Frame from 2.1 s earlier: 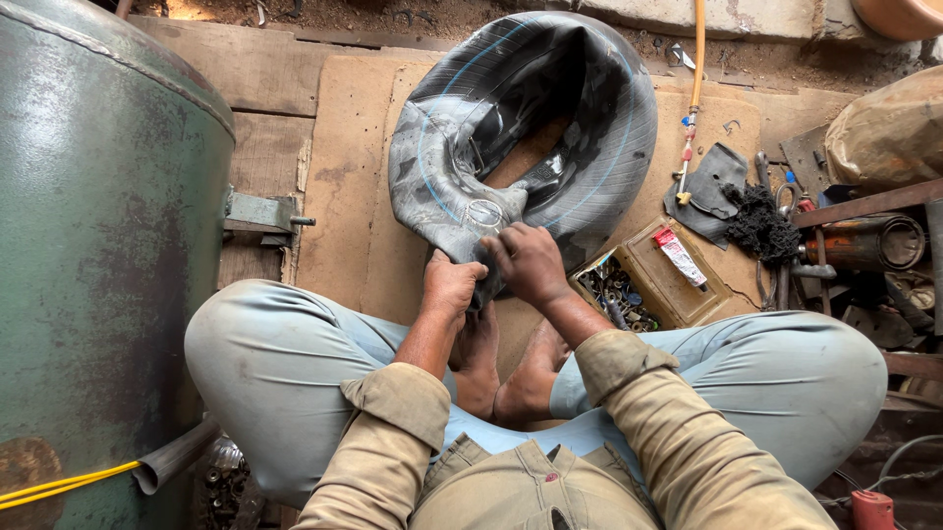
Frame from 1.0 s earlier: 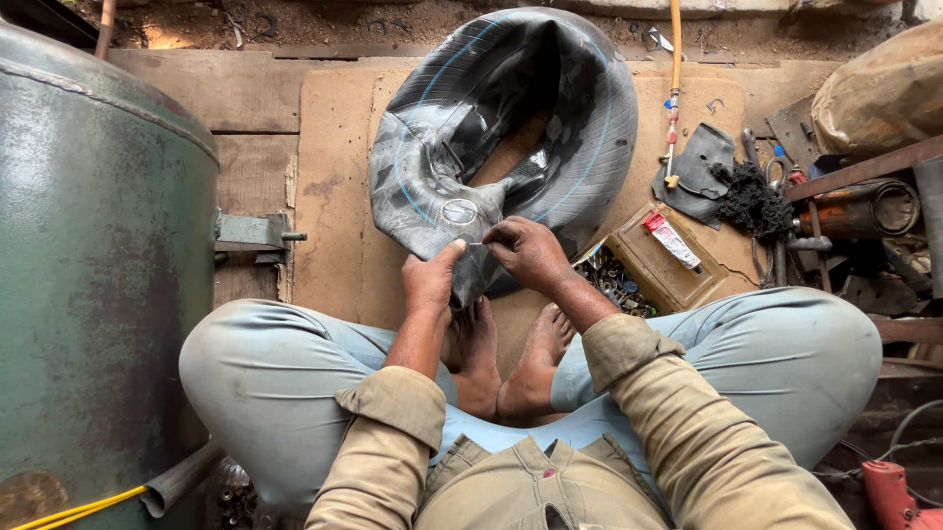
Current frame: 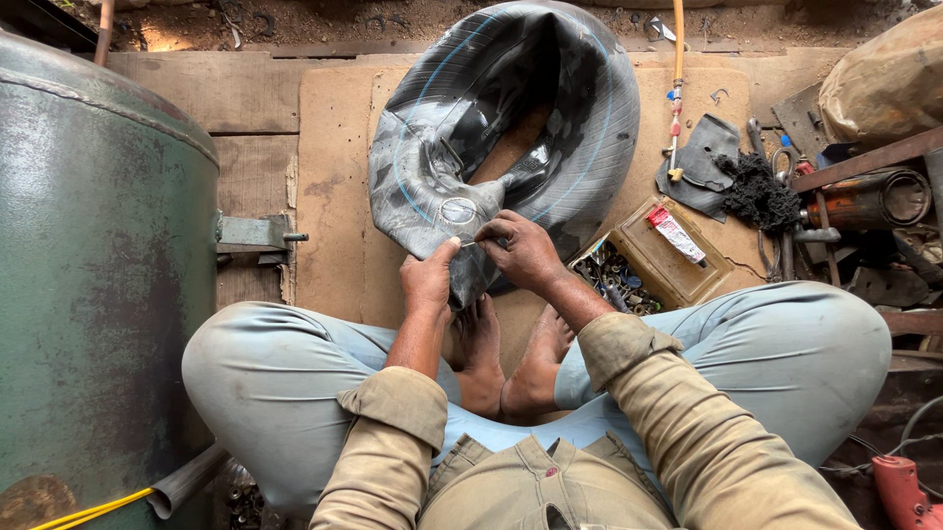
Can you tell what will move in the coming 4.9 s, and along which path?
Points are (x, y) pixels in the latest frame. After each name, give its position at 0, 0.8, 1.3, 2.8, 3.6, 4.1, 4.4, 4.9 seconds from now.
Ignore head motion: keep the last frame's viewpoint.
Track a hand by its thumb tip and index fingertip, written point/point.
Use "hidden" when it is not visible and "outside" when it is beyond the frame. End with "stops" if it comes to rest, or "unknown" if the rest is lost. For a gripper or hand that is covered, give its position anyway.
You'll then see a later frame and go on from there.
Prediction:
left hand: (454, 239)/(442, 236) (454, 240)/(440, 237) (446, 236)/(441, 236) (453, 262)/(451, 249) stops

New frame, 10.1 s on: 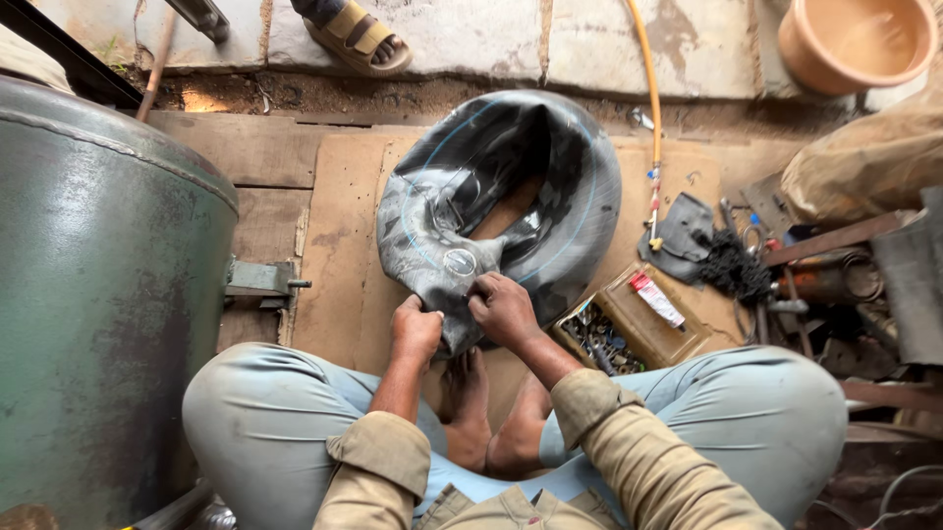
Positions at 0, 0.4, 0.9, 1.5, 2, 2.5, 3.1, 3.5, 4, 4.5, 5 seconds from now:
right hand: (473, 297)/(474, 294) (489, 295)/(487, 291) (485, 299)/(483, 295) (483, 299)/(482, 294) (477, 296)/(475, 294) (472, 302)/(474, 298) (491, 296)/(489, 295) (487, 299)/(484, 294) (483, 299)/(479, 296) (488, 296)/(484, 294) (530, 245)/(527, 245)

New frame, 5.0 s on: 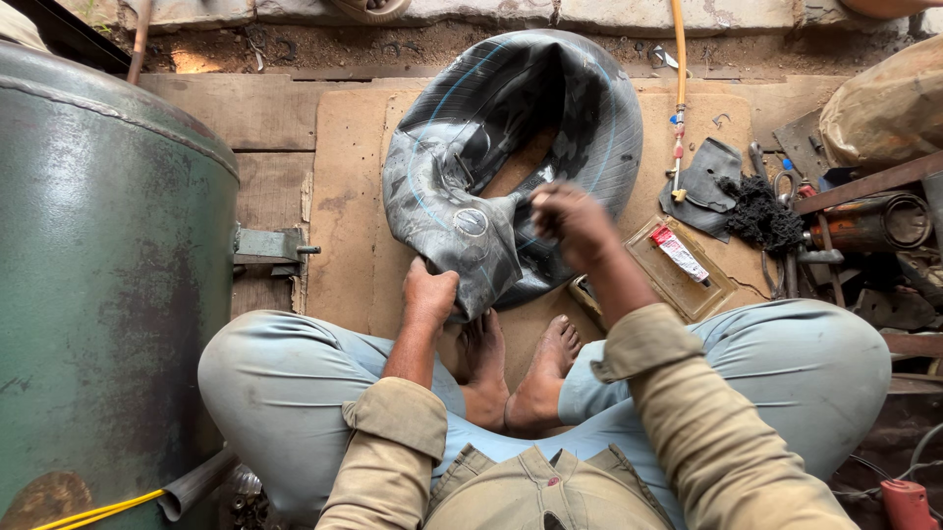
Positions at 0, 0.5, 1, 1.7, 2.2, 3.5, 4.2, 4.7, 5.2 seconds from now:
thin small stick: hidden hidden hidden (904, 66) hidden hidden hidden (512, 246) (516, 243)
left hand: (450, 276)/(436, 259) (457, 279)/(429, 256) (449, 257)/(438, 223) (497, 227)/(494, 227) (485, 226)/(486, 231) (508, 231)/(508, 226) (502, 223)/(502, 224) stops
right hand: (539, 198)/(537, 198) (899, 104)/(901, 120) (918, 109)/(912, 126) (882, 93)/(869, 111) (765, 100)/(756, 101) (511, 261)/(514, 260) (522, 257)/(519, 256) (510, 262)/(511, 257) (517, 258)/(515, 259)

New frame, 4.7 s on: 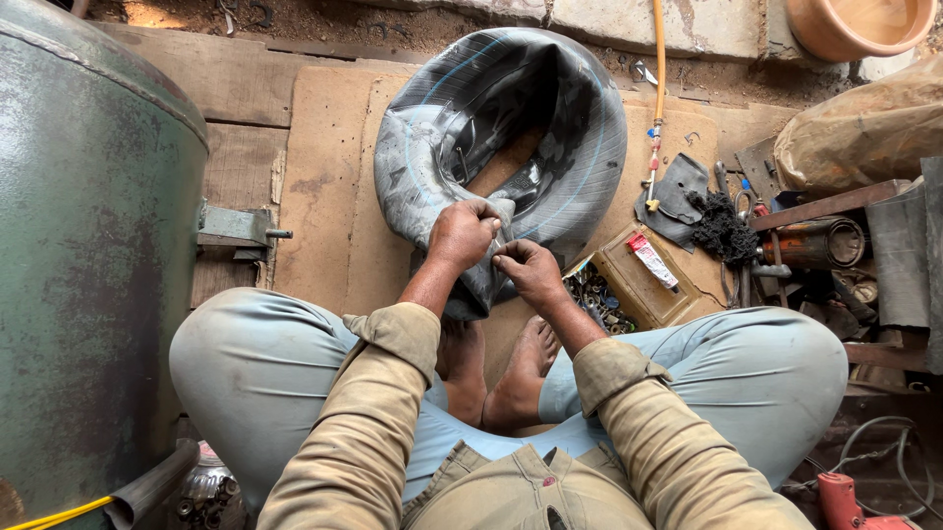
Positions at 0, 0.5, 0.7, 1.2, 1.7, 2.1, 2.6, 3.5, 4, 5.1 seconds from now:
left hand: (498, 220)/(495, 219) (495, 218)/(494, 219) (497, 219)/(497, 221) (495, 219)/(494, 220) (495, 209)/(495, 216) (494, 214)/(494, 220) (503, 210)/(503, 211) (486, 257)/(471, 257) (466, 253)/(462, 257) (473, 255)/(468, 260)
right hand: (496, 260)/(496, 255) (504, 257)/(501, 257) (505, 254)/(503, 256) (497, 255)/(497, 252) (498, 254)/(498, 256) (497, 255)/(497, 258) (497, 255)/(495, 249) (513, 228)/(510, 231) (509, 235)/(505, 238) (485, 224)/(483, 227)

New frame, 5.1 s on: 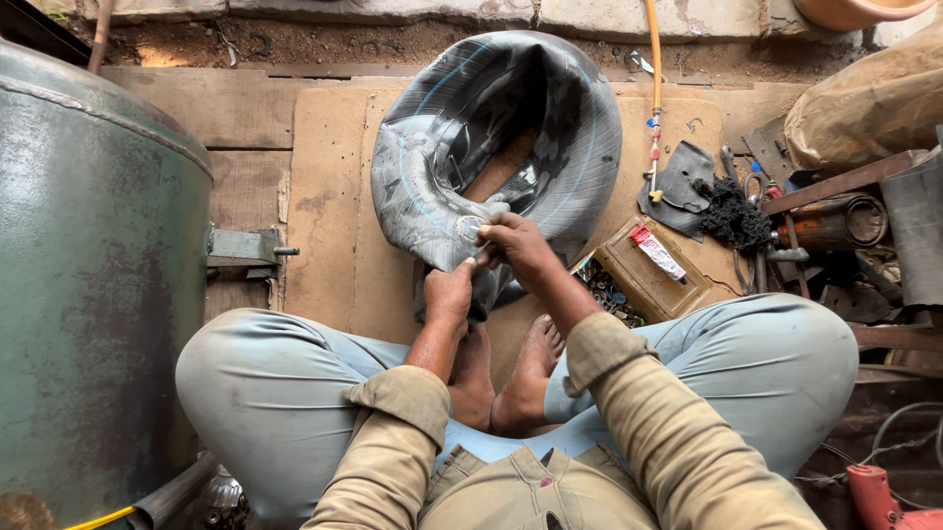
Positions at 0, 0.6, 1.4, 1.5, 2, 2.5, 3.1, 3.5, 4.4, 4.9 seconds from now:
thin small stick: hidden hidden (468, 181) (480, 170) (515, 173) (493, 258) (491, 255) (495, 254) (493, 256) hidden
left hand: (475, 259)/(471, 264) (478, 258)/(479, 264) (481, 266)/(478, 268) (483, 267)/(479, 270) (476, 270)/(473, 279) (475, 267)/(461, 266) (472, 268)/(456, 264) (470, 268)/(455, 262) (469, 268)/(453, 267) (465, 270)/(438, 266)
right hand: (483, 227)/(482, 230) (452, 230)/(455, 235) (479, 182)/(479, 188) (492, 171)/(492, 177) (521, 184)/(520, 188) (496, 269)/(497, 262) stops

